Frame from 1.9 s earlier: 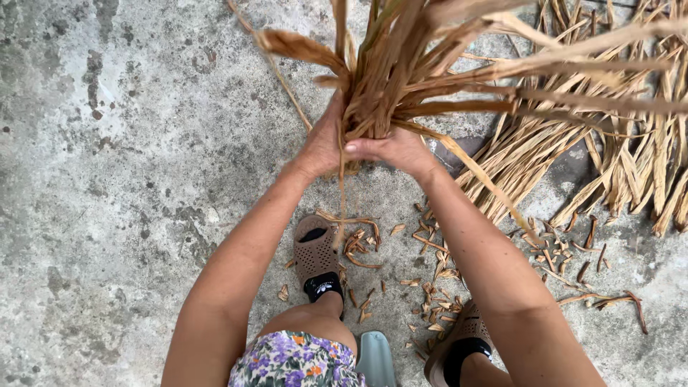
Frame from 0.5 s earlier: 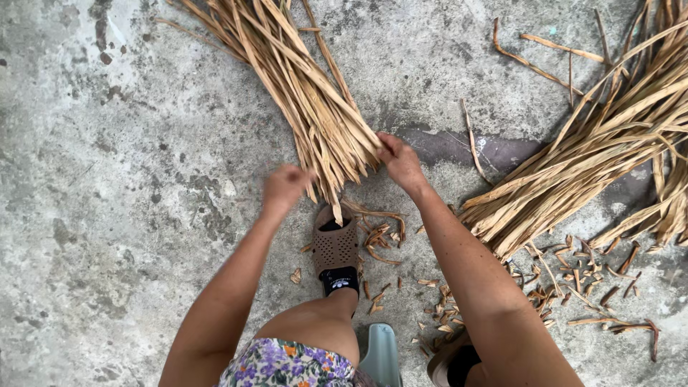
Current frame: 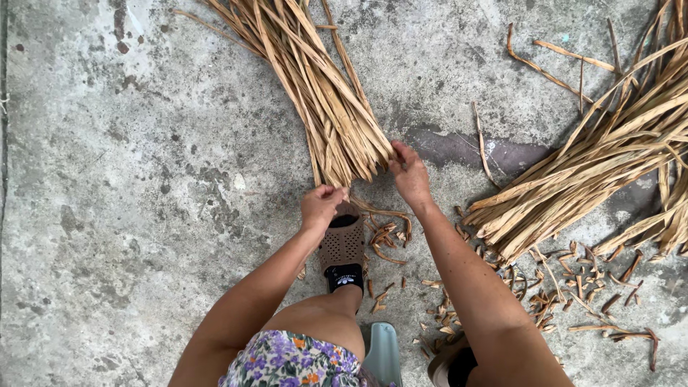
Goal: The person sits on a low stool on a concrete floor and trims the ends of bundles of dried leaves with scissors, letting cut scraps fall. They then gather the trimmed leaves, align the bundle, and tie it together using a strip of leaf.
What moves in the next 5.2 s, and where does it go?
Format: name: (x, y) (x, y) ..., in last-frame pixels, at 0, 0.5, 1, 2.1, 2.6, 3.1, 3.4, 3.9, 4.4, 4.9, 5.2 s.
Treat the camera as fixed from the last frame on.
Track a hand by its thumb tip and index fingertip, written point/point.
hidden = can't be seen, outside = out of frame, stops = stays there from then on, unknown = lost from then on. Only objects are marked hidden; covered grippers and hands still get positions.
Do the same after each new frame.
bundle of dried leaves: (317, 91) (301, 77) (301, 77) (301, 77) (301, 77) (301, 77) (271, 56) (296, 79) (393, 73) (414, 59) (400, 39)
single wide dried leaf: (346, 193) (358, 195) (389, 240) (339, 142) hidden hidden hidden hidden hidden hidden hidden
left hand: (347, 187)/(345, 194) (367, 202)/(361, 209) (390, 312)/(385, 312) (347, 165)/(349, 170) (360, 186)/(358, 192) (319, 132)/(306, 136) (341, 105)/(321, 113) (365, 128)/(360, 128) (399, 159)/(392, 135) (414, 148)/(406, 91) (419, 138)/(409, 106)
right hand: (390, 161)/(392, 142) (374, 162)/(380, 157) (360, 172)/(365, 176) (357, 133)/(360, 133) (355, 132)/(356, 135) (382, 137)/(392, 122) (340, 136)/(358, 103) (345, 162)/(358, 134) (400, 126)/(397, 98) (382, 136)/(401, 103) (383, 118)/(395, 92)

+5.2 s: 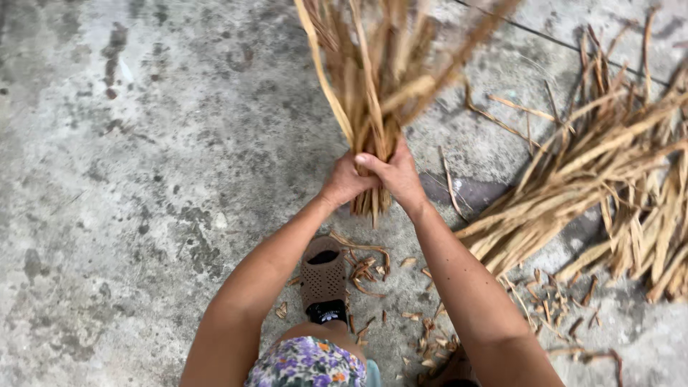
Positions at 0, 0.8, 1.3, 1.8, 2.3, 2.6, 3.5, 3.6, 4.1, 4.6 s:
bundle of dried leaves: (374, 97) (618, 190) (552, 198) (539, 206) (525, 211) (525, 211) (514, 214) stops
thin dried leaf strip: (449, 185) (449, 185) (449, 185) (449, 185) (515, 283) (540, 272) (544, 271) (538, 277) (542, 280) (541, 271)
left hand: (394, 178)/(383, 149) (616, 221)/(605, 175) (507, 242)/(483, 218) (492, 228)/(470, 205) (448, 183)/(430, 186) (441, 185)/(433, 192) (485, 252)/(470, 213) (416, 247)/(417, 250) (413, 283)/(405, 281) (457, 196)/(436, 199)
right hand: (360, 160)/(370, 136) (533, 224)/(642, 186) (470, 249)/(511, 247) (491, 269)/(497, 264) (518, 283)/(509, 277) (545, 272)/(539, 268) (522, 261)/(530, 249) (514, 273)/(528, 259) (524, 268)/(524, 262) (534, 262)/(530, 256)

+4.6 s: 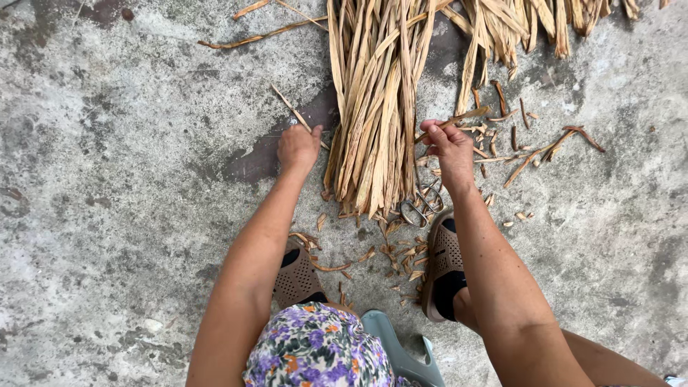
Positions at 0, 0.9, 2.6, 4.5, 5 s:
bundle of dried leaves: (376, 91) (376, 70) outside (270, 243) (272, 254)
thin dried leaf strip: (430, 130) (372, 122) hidden hidden (436, 171)
left hand: (324, 121)/(311, 140) (371, 124)/(363, 119) unknown
right hand: (428, 120)/(421, 118) (362, 119)/(352, 110) outside unknown

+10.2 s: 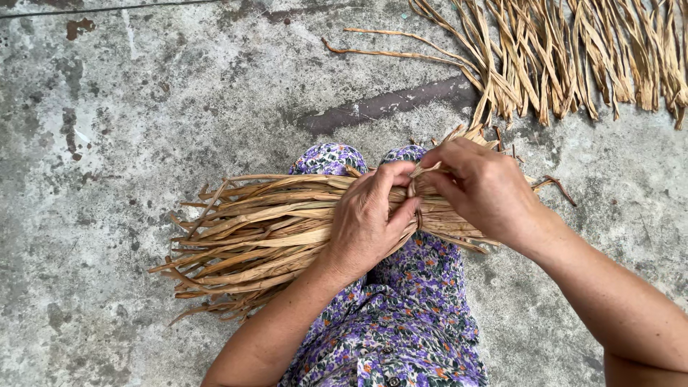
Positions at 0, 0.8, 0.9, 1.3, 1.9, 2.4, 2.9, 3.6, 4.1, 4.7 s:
bundle of dried leaves: (320, 226) (320, 229) (320, 228) (320, 229) (324, 227) (349, 223) (406, 101) (411, 117) (383, 190) (389, 206)
thin dried leaf strip: (415, 188) (413, 203) (414, 203) (416, 203) (408, 214) (398, 221) hidden hidden hidden hidden
left hand: (420, 200)/(409, 169) (401, 210)/(401, 199) (402, 211)/(402, 203) (414, 219)/(409, 202) (400, 217)/(395, 211) (430, 216)/(409, 137) (383, 136)/outside (406, 174)/(398, 34) (398, 247)/(371, 115) (414, 235)/(379, 176)
right hand: (429, 179)/(430, 175) (408, 216)/(427, 201) (412, 212)/(426, 203) (421, 214)/(421, 208) (421, 222)/(432, 208) (416, 282)/(395, 255) (393, 157)/(405, 120) (414, 189)/(430, 15) (371, 234)/(389, 132) (416, 235)/(412, 183)

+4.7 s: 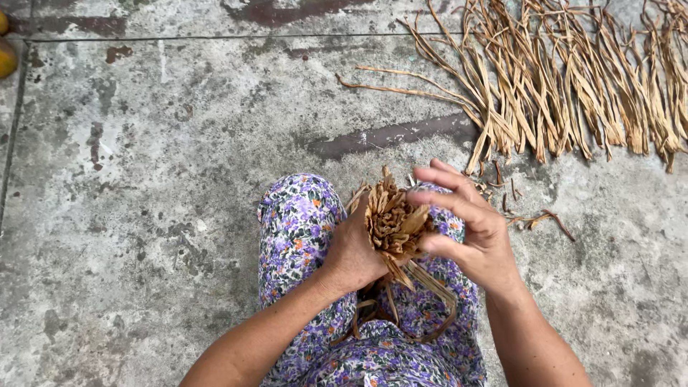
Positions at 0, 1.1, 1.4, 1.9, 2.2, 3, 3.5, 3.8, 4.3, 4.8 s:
bundle of dried leaves: (394, 224) (412, 228) stops
long dried leaf strip: hidden hidden (404, 140) (356, 170) (355, 215) (417, 278) (408, 293) (410, 273) (409, 273) (401, 268)
left hand: (417, 254)/(386, 196) (425, 267)/(397, 186) (346, 233)/(389, 169) (297, 159)/(319, 162) (314, 254)/(321, 247) (410, 293)/(414, 279) (414, 296)/(419, 277) (401, 289)/(401, 274) (398, 280)/(394, 267) (380, 268)/(377, 261)
right hand: (420, 247)/(417, 200) (650, 75)/(630, 91) (469, 120)/(461, 133) (486, 157)/(483, 163) (530, 217)/(524, 223) (429, 300)/(422, 291) (410, 306)/(419, 293) (419, 303)/(420, 294) (435, 289)/(437, 277) (497, 294)/(464, 298)

